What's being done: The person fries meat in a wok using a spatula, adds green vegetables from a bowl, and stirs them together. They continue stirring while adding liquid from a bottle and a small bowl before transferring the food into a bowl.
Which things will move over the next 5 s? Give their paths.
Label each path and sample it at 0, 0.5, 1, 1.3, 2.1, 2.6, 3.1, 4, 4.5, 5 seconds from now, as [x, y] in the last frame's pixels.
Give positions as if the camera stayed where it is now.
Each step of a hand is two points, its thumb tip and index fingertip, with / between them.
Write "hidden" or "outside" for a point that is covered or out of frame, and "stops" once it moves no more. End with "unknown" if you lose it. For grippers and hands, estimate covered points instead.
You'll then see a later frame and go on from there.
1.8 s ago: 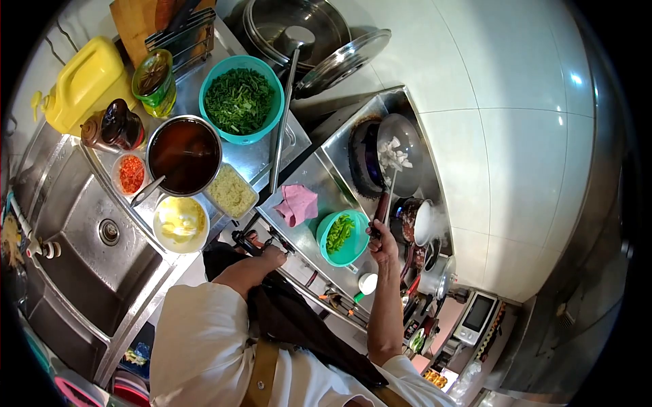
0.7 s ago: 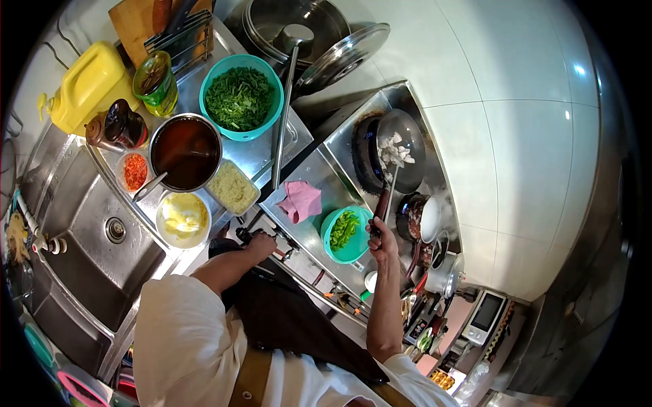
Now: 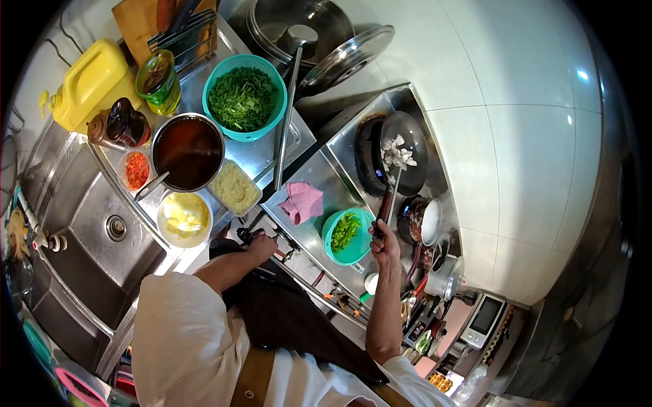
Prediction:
left hand: [267, 249]/[268, 247] [267, 250]/[267, 248] [270, 248]/[270, 242] [286, 261]/[285, 260] [284, 263]/[284, 261] [285, 261]/[283, 260] [286, 259]/[284, 258] [265, 246]/[265, 245] stops

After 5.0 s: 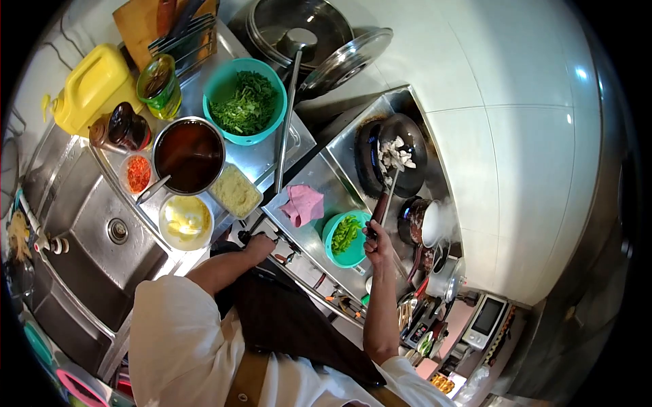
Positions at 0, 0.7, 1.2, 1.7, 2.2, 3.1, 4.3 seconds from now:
long metal spatula: [393, 185] [416, 211] [406, 184] [429, 217] [443, 209] [417, 204] [407, 197]
left hand: [266, 249]/[265, 248] [275, 247]/[276, 238] [351, 221]/[347, 218] [378, 218]/[372, 219] [332, 236]/[328, 233] [282, 251]/[280, 239] [297, 255]/[296, 245]
right hand: [375, 222]/[370, 225] [434, 255]/[431, 259] [420, 229]/[417, 223] [451, 248]/[448, 245] [461, 229]/[460, 235] [441, 233]/[435, 235] [407, 242]/[410, 233]

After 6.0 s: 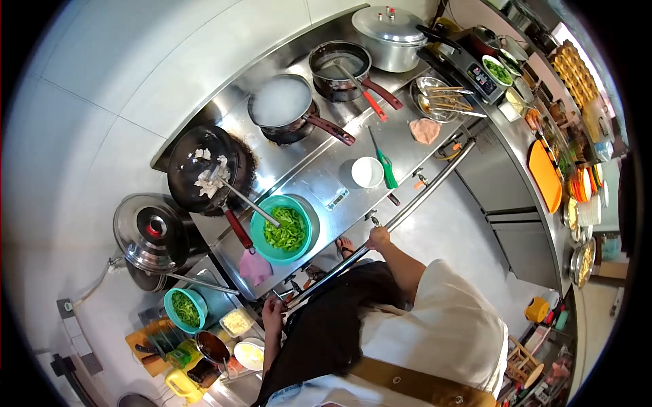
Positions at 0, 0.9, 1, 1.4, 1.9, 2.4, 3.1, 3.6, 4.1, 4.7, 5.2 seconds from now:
long metal spatula: [242, 197] [239, 192] [236, 190] [224, 191] [229, 176] [214, 180] [218, 176] [227, 182] [223, 187] [226, 184] [229, 189]
left hand: [279, 302]/[277, 297] [278, 307]/[275, 301] [276, 311]/[272, 305] [274, 317]/[271, 312] [268, 318]/[265, 312] [267, 310]/[263, 306] [268, 313]/[265, 308] stops
right hand: [366, 232]/[369, 238] [259, 219]/[260, 206] [258, 216]/[257, 205] [245, 210]/[248, 202] [248, 192]/[250, 185] [227, 202]/[228, 193] [231, 194]/[232, 187] [245, 198]/[246, 189] [243, 201]/[243, 195] [243, 205]/[245, 199] [246, 207]/[244, 198]

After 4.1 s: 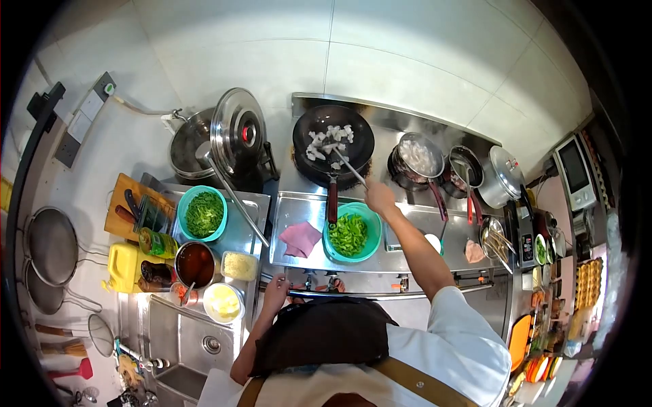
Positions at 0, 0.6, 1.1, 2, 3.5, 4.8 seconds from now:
long metal spatula: [349, 167] [361, 168] [360, 173] [368, 168] [360, 161] [349, 167]
right hand: [369, 190]/[370, 186] [377, 192]/[379, 190] [380, 195]/[379, 189] [388, 193]/[389, 188] [376, 187]/[377, 183] [370, 191]/[369, 185]

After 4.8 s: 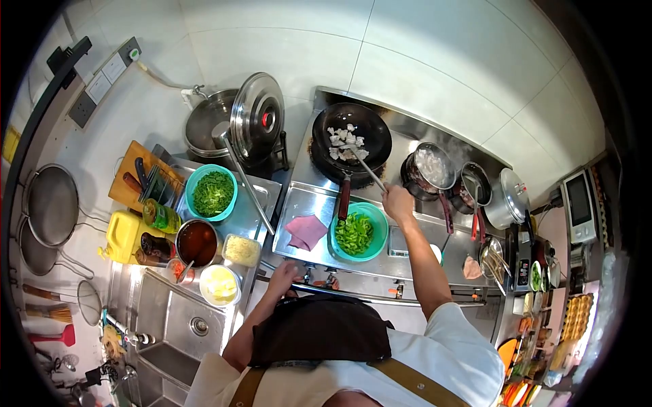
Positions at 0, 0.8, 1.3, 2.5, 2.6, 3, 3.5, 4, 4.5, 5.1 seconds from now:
long metal spatula: [367, 167] [383, 171] [367, 152] [360, 163] [361, 166] [363, 162] [367, 154] [389, 180] [369, 148] [392, 171]
left hand: [296, 267]/[296, 262] [326, 289]/[322, 283] [320, 296]/[324, 285] [323, 285]/[323, 285] [323, 285]/[323, 284] [321, 289]/[323, 284] [323, 280]/[321, 280] [343, 211]/[343, 212] [336, 230]/[333, 223] [289, 269]/[286, 261]
right hand: [384, 193]/[384, 188] [398, 207]/[397, 205] [382, 185]/[382, 185] [378, 190]/[380, 182] [379, 193]/[381, 185] [379, 190]/[382, 183] [381, 185]/[384, 180] [412, 205]/[414, 201] [375, 175]/[376, 171] [418, 193]/[419, 192]

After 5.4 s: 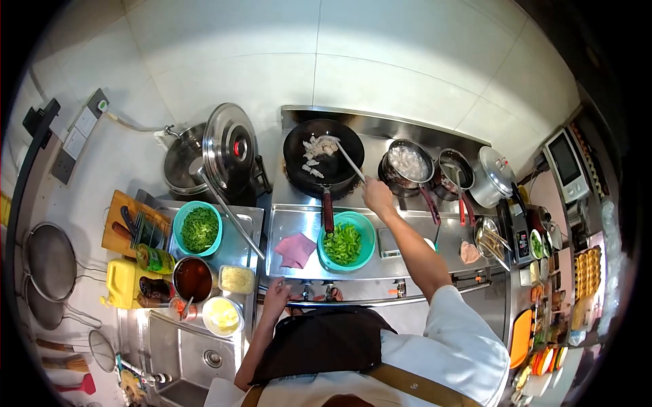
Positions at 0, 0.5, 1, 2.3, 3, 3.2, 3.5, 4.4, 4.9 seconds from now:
long metal spatula: [348, 159] [361, 174] [342, 165] [350, 196] [343, 203] stops
left hand: [290, 287]/[286, 279] [287, 291]/[283, 283] [294, 289]/[291, 280] [315, 234]/[314, 233] [323, 222]/[319, 227] [317, 223]/[311, 227] stops
right hand: [364, 187]/[367, 185] [388, 193]/[387, 192] [354, 187]/[356, 183] [355, 231]/[357, 227] [348, 236]/[350, 232] [346, 237]/[349, 232] [346, 236]/[347, 234] stops

